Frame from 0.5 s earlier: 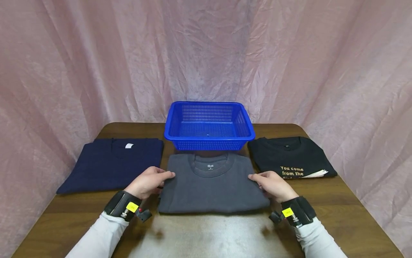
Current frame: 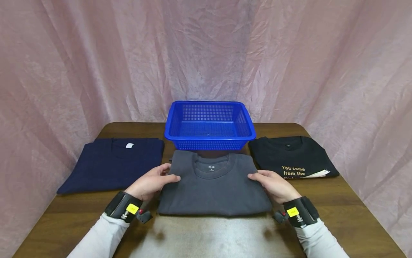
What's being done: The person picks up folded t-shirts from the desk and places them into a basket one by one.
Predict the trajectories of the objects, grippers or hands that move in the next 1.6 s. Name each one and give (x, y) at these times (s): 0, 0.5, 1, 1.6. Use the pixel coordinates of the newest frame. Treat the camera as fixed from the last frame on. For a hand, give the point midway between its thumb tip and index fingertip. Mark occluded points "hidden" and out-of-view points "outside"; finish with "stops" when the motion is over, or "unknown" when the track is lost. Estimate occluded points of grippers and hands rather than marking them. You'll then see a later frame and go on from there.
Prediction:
folded gray t-shirt: (214, 184) (214, 186) (218, 179) (221, 157)
left hand: (177, 173) (170, 175) (168, 169) (168, 146)
right hand: (245, 177) (251, 178) (259, 172) (265, 149)

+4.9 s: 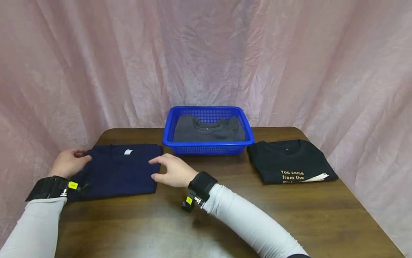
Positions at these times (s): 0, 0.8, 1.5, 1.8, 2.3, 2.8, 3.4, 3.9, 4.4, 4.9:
folded navy t-shirt: (118, 171) (120, 171) (125, 179) (130, 185) (133, 188) (139, 193) (141, 195) (139, 196) stops
right hand: (150, 168) (148, 186) (155, 198) (159, 204) (163, 209) (169, 216) (172, 218) (183, 190) unknown

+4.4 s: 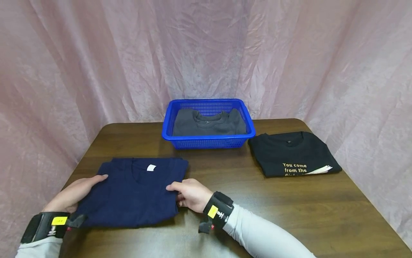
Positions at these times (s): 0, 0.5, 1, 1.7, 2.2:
folded navy t-shirt: (135, 192) (136, 192) (141, 184) (177, 163) (200, 144)
left hand: (105, 180) (101, 181) (101, 172) (134, 152) (159, 140)

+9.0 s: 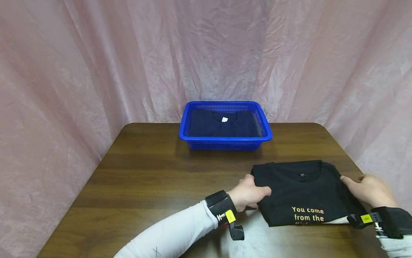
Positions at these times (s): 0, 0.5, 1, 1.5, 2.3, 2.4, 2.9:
folded black printed t-shirt: (305, 193) (308, 194) (307, 193) (310, 187) (298, 172) (295, 170) hidden
left hand: (261, 184) (274, 186) (273, 184) (266, 178) (247, 162) (244, 161) unknown

